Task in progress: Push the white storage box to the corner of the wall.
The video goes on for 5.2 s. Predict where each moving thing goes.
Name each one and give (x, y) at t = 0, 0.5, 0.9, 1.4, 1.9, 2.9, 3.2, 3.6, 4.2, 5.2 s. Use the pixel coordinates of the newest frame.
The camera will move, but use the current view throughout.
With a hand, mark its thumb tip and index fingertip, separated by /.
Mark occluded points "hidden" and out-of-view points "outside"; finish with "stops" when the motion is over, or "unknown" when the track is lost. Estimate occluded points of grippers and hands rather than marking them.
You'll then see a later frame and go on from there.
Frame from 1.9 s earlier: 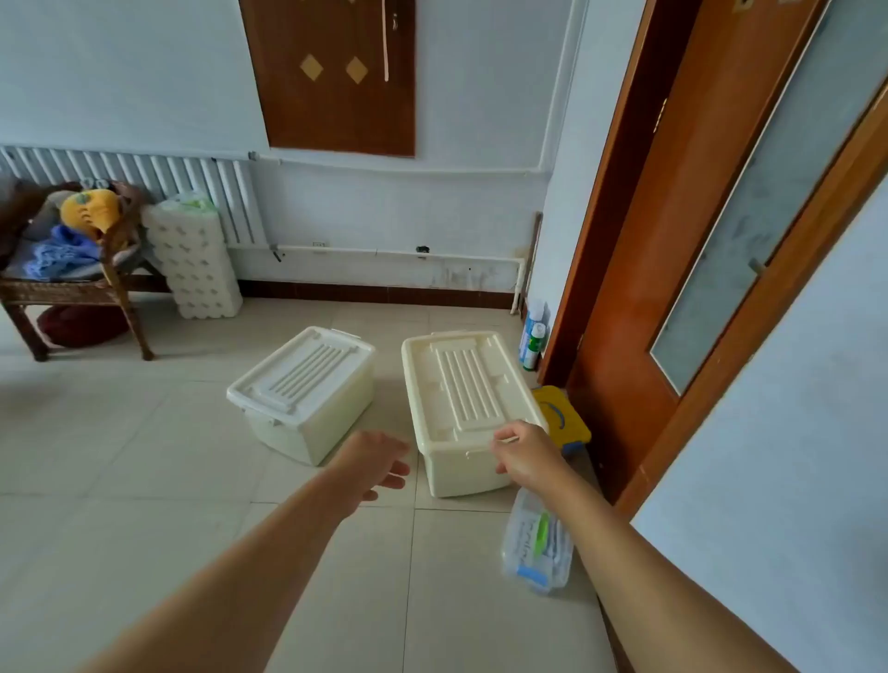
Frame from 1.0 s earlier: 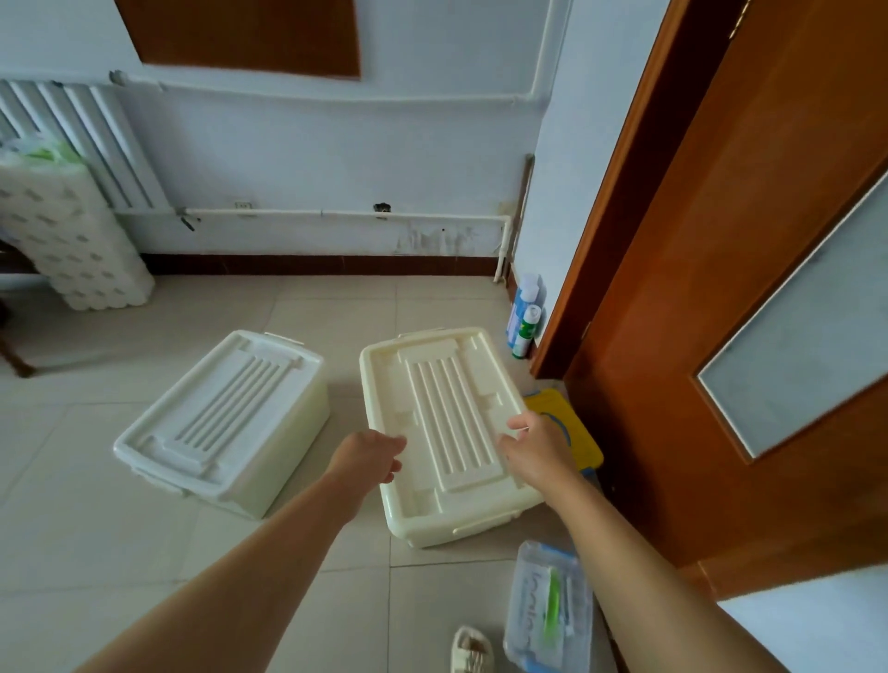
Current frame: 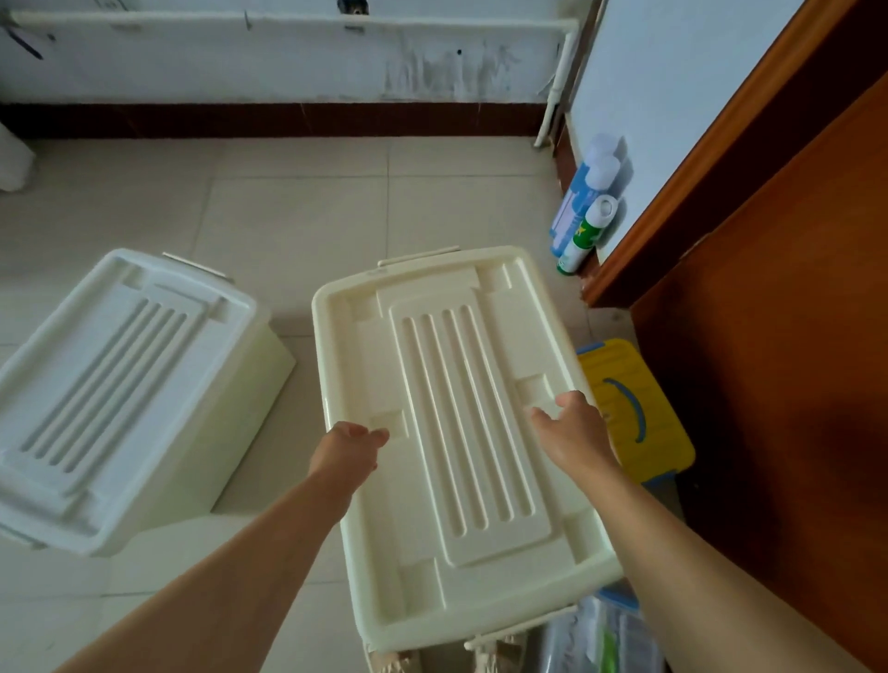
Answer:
large cream storage box: (463, 416) (463, 416) (463, 420) (463, 421) (461, 406) (438, 218) (415, 158) (410, 99) (383, 62) (399, 69)
left hand: (383, 427)/(372, 431) (376, 419)/(329, 413) (352, 434)/(328, 432) (345, 421)/(331, 442) (336, 392)/(323, 417) (279, 184)/(266, 220) (266, 111)/(251, 148) (269, 69)/(257, 108) (257, 57)/(252, 96) (323, 107)/(333, 142)
right hand: (535, 405)/(560, 396) (559, 394)/(586, 381) (571, 383)/(588, 363) (570, 375)/(585, 373) (570, 359)/(582, 362) (577, 152)/(589, 159) (553, 102)/(565, 115) (516, 32)/(532, 48) outside/(480, 4) outside

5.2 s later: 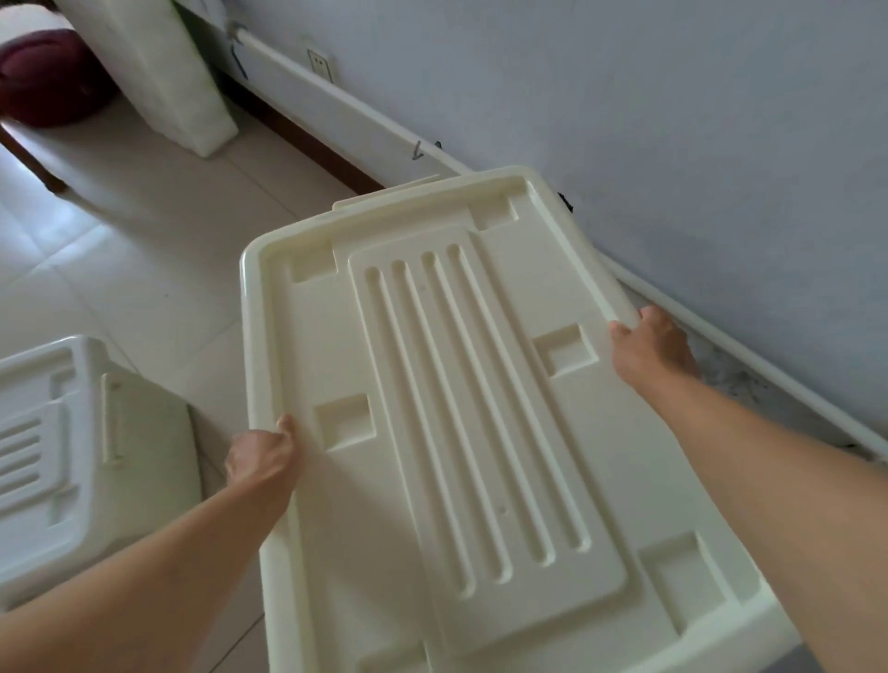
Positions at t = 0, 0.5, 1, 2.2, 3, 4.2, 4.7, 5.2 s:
large cream storage box: (462, 409) (484, 422) (503, 431) (520, 429) (508, 418) (496, 418) (501, 421) (517, 443)
left hand: (283, 415)/(270, 460) (328, 459)/(314, 497) (360, 470)/(345, 509) (407, 474)/(361, 503) (456, 386)/(421, 350) (362, 457)/(384, 417) (378, 465)/(396, 428) (403, 506)/(419, 467)
right hand: (618, 320)/(643, 318) (605, 325)/(622, 323) (610, 339)/(623, 338) (603, 346)/(634, 322) (591, 360)/(643, 335) (402, 554)/(431, 522) (433, 566)/(445, 522) (464, 631)/(465, 586)

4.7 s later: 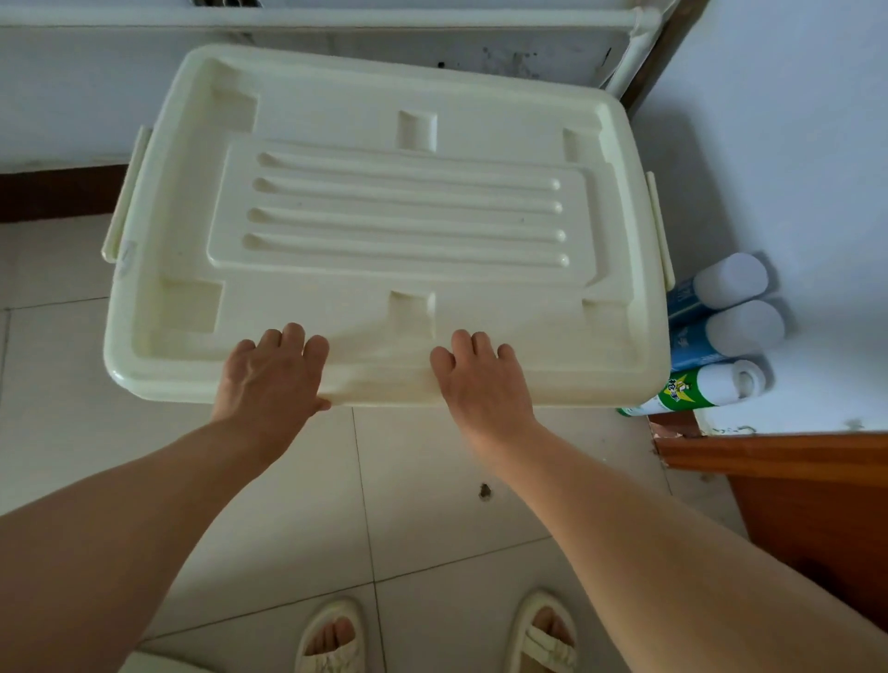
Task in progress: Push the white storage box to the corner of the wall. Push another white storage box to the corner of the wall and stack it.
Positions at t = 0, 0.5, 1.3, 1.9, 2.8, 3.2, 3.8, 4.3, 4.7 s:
large cream storage box: (402, 222) (429, 225) (446, 233) (441, 229) (453, 248) stops
left hand: (339, 382)/(317, 333) (403, 384)/(379, 339) (430, 395)/(411, 350) (417, 394)/(401, 349) (480, 405)/(430, 357) (523, 413)/(452, 340) unknown
right hand: (480, 391)/(450, 351) (554, 393)/(518, 371) (585, 396)/(547, 376) (585, 378)/(543, 376) (609, 370)/(569, 321) (674, 349)/(632, 283) unknown

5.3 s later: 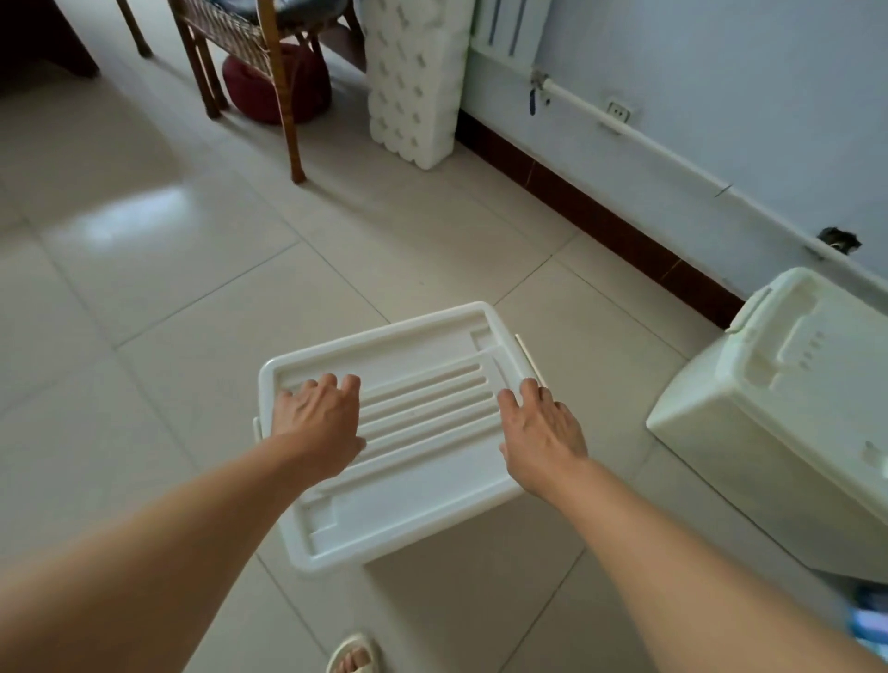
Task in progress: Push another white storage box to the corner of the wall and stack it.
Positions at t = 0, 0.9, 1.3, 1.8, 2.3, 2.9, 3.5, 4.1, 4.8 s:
smaller white storage box: (402, 423) (402, 423) (402, 423) (402, 423) (402, 423) (403, 420) (401, 416) (471, 413) (726, 397)
left hand: (368, 425)/(351, 385) (412, 323)/(415, 291) (370, 332)/(387, 302) (364, 359)/(380, 333) (380, 346)/(400, 315) (389, 336)/(401, 317) (388, 327)/(391, 317) (456, 282)/(462, 269) (679, 205)/(665, 193)
right hand: (513, 434)/(504, 393) (473, 372)/(482, 336) (407, 415)/(443, 387) (401, 485)/(445, 464) (418, 498)/(462, 489) (428, 516)/(478, 502) (434, 516)/(477, 503) (532, 573)/(609, 567) outside

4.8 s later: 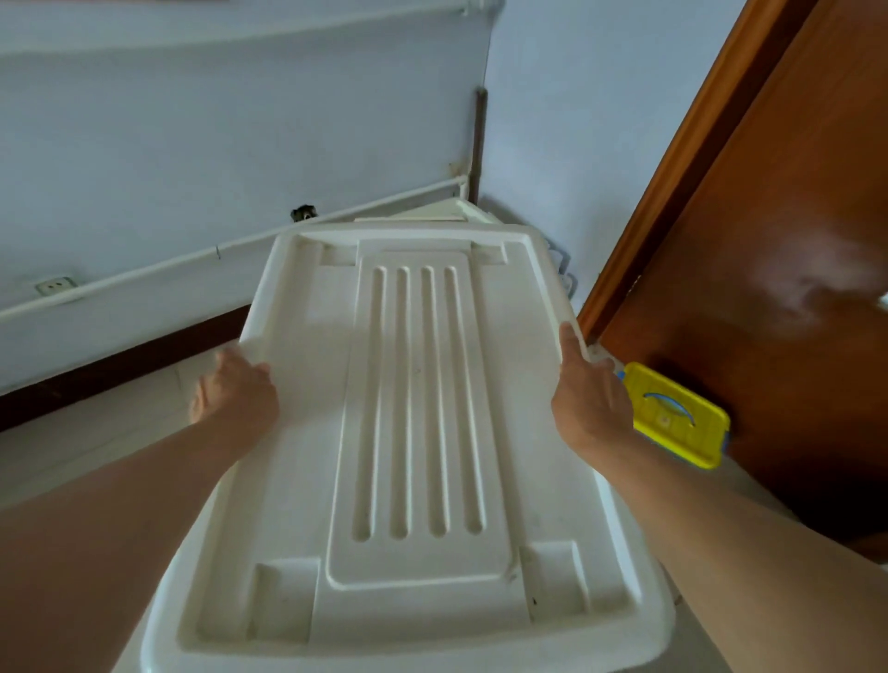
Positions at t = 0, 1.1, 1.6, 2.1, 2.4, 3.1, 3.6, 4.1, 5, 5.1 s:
smaller white storage box: (419, 402) (442, 166) (441, 144) (437, 146) (431, 151) (429, 170) (432, 172) (437, 173) (428, 170) (429, 171)
left hand: (258, 362)/(237, 361) (354, 118)/(339, 117) (382, 94)/(372, 94) (393, 101)/(386, 100) (402, 106)/(399, 104) (406, 127)/(404, 125) (409, 130)/(406, 127) (414, 128)/(412, 124) (405, 127)/(403, 124) (406, 128)/(404, 124)
right hand: (571, 370)/(570, 315) (556, 163)/(561, 131) (533, 153)/(550, 131) (513, 156)/(534, 140) (492, 166)/(518, 152) (477, 187)/(503, 177) (480, 186)/(505, 175) (482, 190)/(509, 178) (472, 187)/(499, 173) (473, 186)/(499, 174)

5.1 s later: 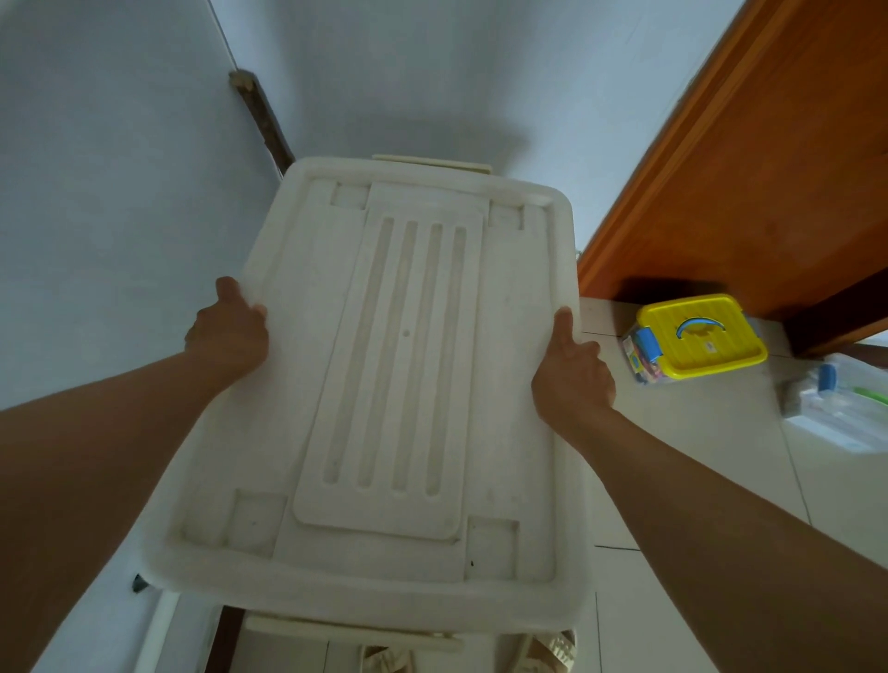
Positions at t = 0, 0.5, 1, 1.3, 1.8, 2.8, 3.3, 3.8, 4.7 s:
left hand: (258, 306)/(230, 293) (259, 303)/(228, 288) (299, 314)/(250, 269) (368, 327)/(323, 271) (506, 355)/(426, 298) (542, 328)/(458, 316) (601, 375)/(525, 390) (588, 423)/(542, 425) (587, 448)/(567, 468)
right hand: (554, 361)/(570, 304) (556, 350)/(569, 290) (540, 337)/(578, 286) (563, 333)/(608, 280) (718, 348)/(732, 281) (643, 234)/(614, 178) (609, 258)/(558, 223) (585, 288)/(544, 262) (572, 310)/(555, 291)

